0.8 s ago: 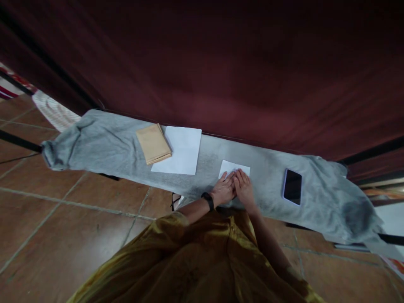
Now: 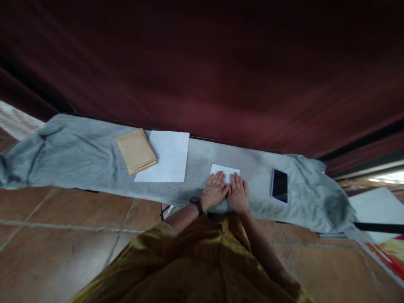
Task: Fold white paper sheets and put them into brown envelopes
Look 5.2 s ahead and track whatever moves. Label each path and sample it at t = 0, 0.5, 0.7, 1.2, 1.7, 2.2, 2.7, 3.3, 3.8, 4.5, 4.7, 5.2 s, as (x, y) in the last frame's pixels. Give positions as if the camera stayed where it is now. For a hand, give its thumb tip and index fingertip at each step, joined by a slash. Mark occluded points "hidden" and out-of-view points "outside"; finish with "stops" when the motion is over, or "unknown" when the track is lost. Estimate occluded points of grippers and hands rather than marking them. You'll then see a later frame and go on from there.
left hand: (228, 188)/(227, 176) (222, 177)/(219, 166) (220, 177)/(219, 166) (218, 179)/(217, 167) (214, 183)/(218, 178) (220, 169)/(216, 171) (212, 180)/(213, 169) (221, 188)/(226, 178) (225, 192)/(225, 180) (226, 193)/(226, 181) (222, 190)/(221, 176) (226, 186)/(226, 174)
right hand: (230, 187)/(232, 176) (230, 184)/(232, 174) (225, 179)/(227, 170) (235, 180)/(238, 171) (235, 180)/(238, 171) (243, 184)/(239, 179) (240, 183)/(238, 181) (235, 182)/(235, 176) (228, 187)/(228, 176) stops

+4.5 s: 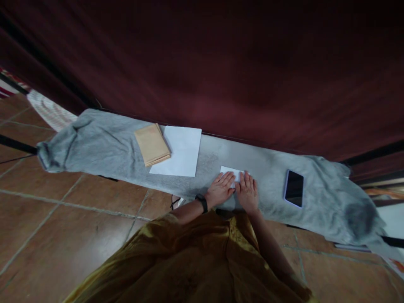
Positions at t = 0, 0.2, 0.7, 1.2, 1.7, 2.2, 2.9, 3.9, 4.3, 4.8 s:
left hand: (234, 190)/(234, 178) (230, 187)/(229, 173) (235, 183)/(235, 172) (226, 181)/(225, 169) (226, 181)/(224, 169) (225, 189)/(229, 177) (223, 186)/(225, 173) (225, 175)/(226, 166) (225, 166)/(228, 167) (221, 183)/(224, 184)
right hand: (237, 185)/(240, 174) (236, 184)/(240, 173) (238, 184)/(240, 173) (241, 185)/(248, 175) (238, 186)/(243, 176) (229, 189)/(232, 178) (241, 191)/(247, 182) (239, 182)/(244, 173) (243, 182)/(248, 172) (253, 188)/(252, 178)

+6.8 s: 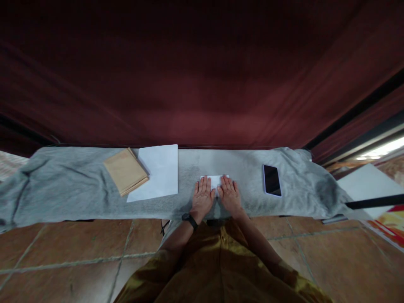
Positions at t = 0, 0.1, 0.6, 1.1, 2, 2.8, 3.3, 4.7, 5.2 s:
left hand: (213, 191)/(210, 180) (211, 191)/(208, 179) (216, 189)/(213, 177) (218, 190)/(211, 178) (210, 190)/(206, 178) (218, 204)/(214, 189) (211, 203)/(209, 190) (214, 189)/(210, 177) (215, 190)/(208, 177)
right hand: (220, 189)/(221, 179) (222, 189)/(224, 178) (224, 190)/(225, 179) (224, 190)/(224, 179) (222, 192)/(225, 180) (226, 193)/(229, 181) (223, 204)/(223, 190) (220, 188)/(220, 177) (228, 188)/(231, 177)

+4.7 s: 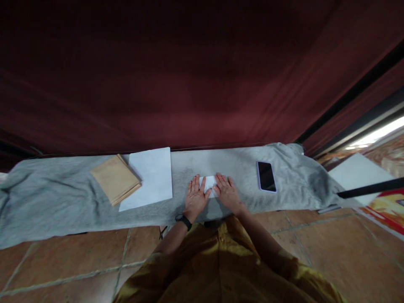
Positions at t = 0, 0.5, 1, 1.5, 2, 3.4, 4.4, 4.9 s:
left hand: (209, 190)/(204, 178) (210, 191)/(203, 178) (206, 197)/(201, 185) (199, 199)/(206, 192) (198, 181)/(197, 176) (210, 192)/(206, 181) (205, 193)/(202, 181) (220, 191)/(219, 180)
right hand: (215, 188)/(214, 178) (223, 188)/(226, 177) (217, 199)/(218, 186) (218, 198)/(218, 187) (225, 178)/(224, 180) (218, 195)/(218, 182) (215, 191)/(216, 180) (222, 192)/(221, 180)

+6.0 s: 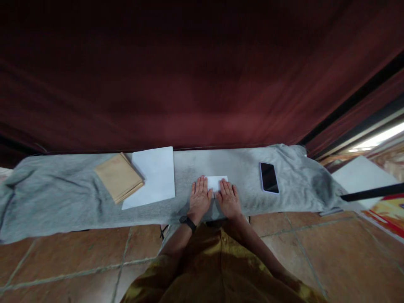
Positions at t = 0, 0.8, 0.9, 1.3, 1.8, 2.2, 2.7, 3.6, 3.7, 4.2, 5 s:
left hand: (210, 191)/(206, 179) (219, 212)/(218, 197) (219, 212)/(217, 197) (219, 211)/(217, 197) (215, 204)/(209, 189) (212, 188)/(208, 178) (206, 181)/(207, 180) (198, 184)/(195, 179) (199, 186)/(193, 178) (198, 189)/(200, 181) (208, 193)/(205, 181)
right hand: (219, 194)/(220, 182) (222, 195)/(223, 185) (219, 195)/(218, 185) (213, 190)/(211, 180) (224, 193)/(225, 181) (224, 193)/(226, 181) (225, 192)/(225, 182) (226, 183)/(219, 182) (224, 185)/(221, 184) (223, 191)/(222, 185) (212, 193)/(211, 183)

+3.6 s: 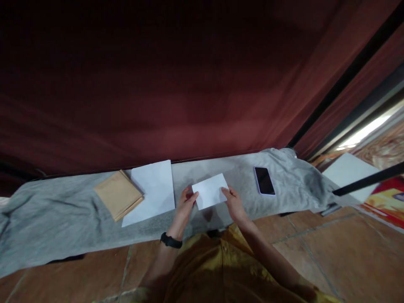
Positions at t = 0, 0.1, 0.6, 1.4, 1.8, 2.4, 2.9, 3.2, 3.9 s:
folded white paper sheet: (210, 191) (210, 194) (209, 198) (208, 198) (208, 198) (208, 199) (208, 198) (208, 198) (207, 203)
left hand: (197, 192)/(194, 188) (198, 195)/(192, 187) (197, 198)/(199, 190) (207, 201)/(203, 190) (205, 200)/(198, 190) (226, 201)/(224, 191) (223, 203)/(222, 192) (213, 214)/(211, 201) (199, 195)/(199, 197)
right hand: (223, 188)/(217, 189) (222, 191)/(219, 190) (222, 198)/(221, 192) (211, 200)/(209, 191) (219, 210)/(216, 199) (224, 218)/(218, 210) (225, 218)/(220, 207) stops

